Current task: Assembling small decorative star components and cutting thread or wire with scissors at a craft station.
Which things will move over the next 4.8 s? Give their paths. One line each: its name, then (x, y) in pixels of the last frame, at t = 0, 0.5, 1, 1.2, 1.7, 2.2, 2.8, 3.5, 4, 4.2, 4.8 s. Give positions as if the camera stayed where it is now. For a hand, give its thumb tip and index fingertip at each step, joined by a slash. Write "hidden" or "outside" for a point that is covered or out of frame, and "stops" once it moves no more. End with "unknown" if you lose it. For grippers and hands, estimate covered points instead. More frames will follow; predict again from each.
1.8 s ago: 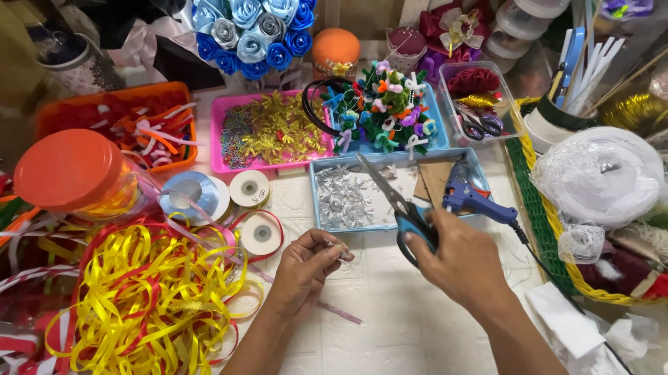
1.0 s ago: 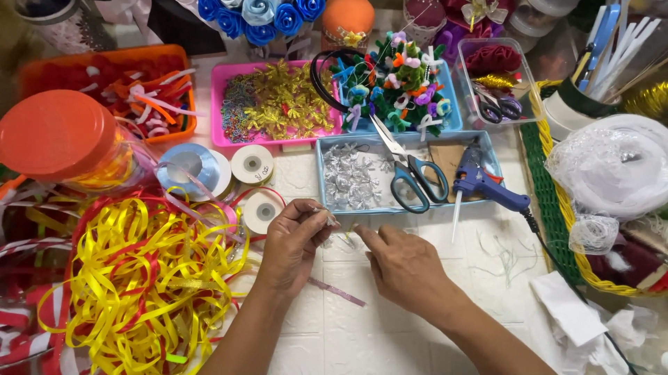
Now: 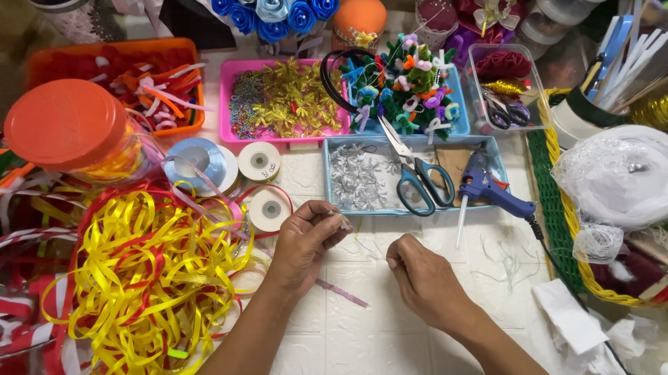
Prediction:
small silver star ornament with thread: (344, 224) (372, 248) (371, 243) (357, 236) (360, 240) (371, 255) (366, 250) (353, 241) (351, 235) stops
silver thread offcuts: (376, 253) (385, 260) (378, 254) (375, 251) (381, 267) (385, 246) (385, 243) hidden hidden hidden hidden
left hand: (339, 218)/(333, 213) (369, 241)/(364, 234) (368, 239)/(362, 233) (353, 227)/(348, 221) (355, 233)/(353, 228) (370, 252)/(365, 248) (366, 246)/(364, 245) (346, 241)/(356, 237) (350, 233)/(350, 231) (348, 229)/(348, 226) (349, 228)/(348, 224)
right hand: (398, 260)/(397, 265) (391, 256)/(395, 259) (379, 246)/(385, 250) (384, 254)/(384, 252) (387, 265)/(386, 270) (391, 248)/(389, 250) (394, 249)/(393, 253) (545, 301)/(545, 284) (465, 291)/(466, 275) (388, 286)/(394, 284) (372, 275)/(368, 270)

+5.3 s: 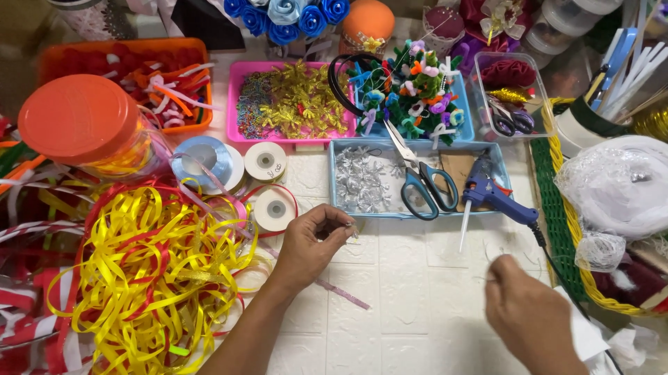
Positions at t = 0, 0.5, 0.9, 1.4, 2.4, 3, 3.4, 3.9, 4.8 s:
small silver star ornament with thread: (353, 231) (355, 233) (331, 239) (334, 242) (336, 244) (336, 247) (365, 216) (365, 223) (357, 225)
left hand: (352, 230)/(350, 224) (354, 230)/(353, 226) (327, 208)/(324, 204) (334, 211)/(330, 205) (341, 214)/(338, 207) (344, 214)/(339, 204) (361, 206)/(360, 201) (365, 218)/(368, 215) (354, 212)/(352, 217)
right hand: (494, 277)/(496, 284) (447, 271)/(440, 254) (360, 231)/(353, 238) (349, 236)/(346, 243) (353, 227)/(351, 235) (349, 232)/(347, 237) (387, 206)/(380, 201) (370, 205)/(366, 212) (369, 213)/(362, 221)

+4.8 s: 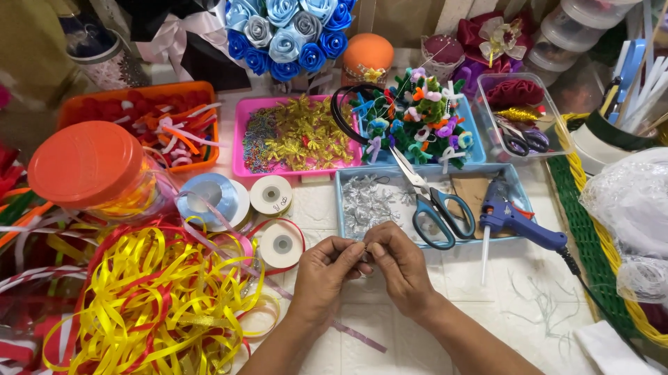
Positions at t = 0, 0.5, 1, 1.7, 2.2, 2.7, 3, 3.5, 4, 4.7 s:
small silver star ornament with thread: (365, 258) (352, 273) (350, 275) (345, 274) (348, 274) (360, 257) (352, 263) (338, 268) (340, 267) (342, 273)
left hand: (361, 245)/(360, 250) (354, 243)/(352, 244) (357, 245)/(355, 243) (354, 248)/(356, 233) (356, 250)/(353, 237) (363, 256)/(355, 241) (364, 260)/(356, 255) (367, 256)/(365, 251) (366, 255)/(363, 254) (362, 257)/(359, 261)
right hand: (376, 246)/(369, 254) (362, 254)/(359, 254) (369, 251)/(366, 256) (370, 249)/(370, 256) (372, 246)/(370, 253) (367, 249)/(367, 254) (372, 252)/(369, 259) (376, 243)/(376, 249) (372, 249)/(372, 251) (369, 252)/(373, 258)

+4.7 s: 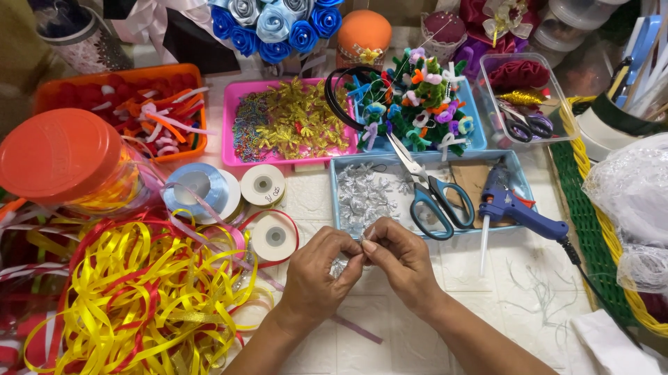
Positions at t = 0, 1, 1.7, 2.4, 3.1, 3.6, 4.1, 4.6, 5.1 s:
small silver star ornament with thread: (338, 267) (342, 269) (348, 254) (355, 249) (358, 249) stops
left hand: (359, 250)/(356, 255) (363, 258)/(359, 261) (354, 251)/(352, 243) (353, 243)/(355, 239) (356, 246)/(359, 241) (358, 247)/(361, 243) (353, 245)/(358, 244) stops

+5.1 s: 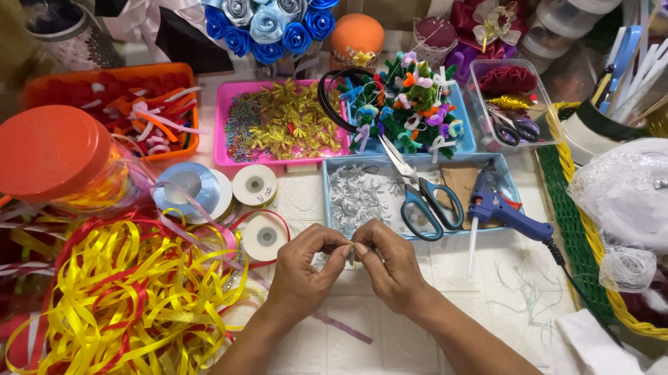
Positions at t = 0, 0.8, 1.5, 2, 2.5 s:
left hand: (347, 247)/(348, 248) (346, 247)/(347, 250) (347, 245)/(351, 240) (349, 249)/(342, 226) (349, 250)/(342, 225)

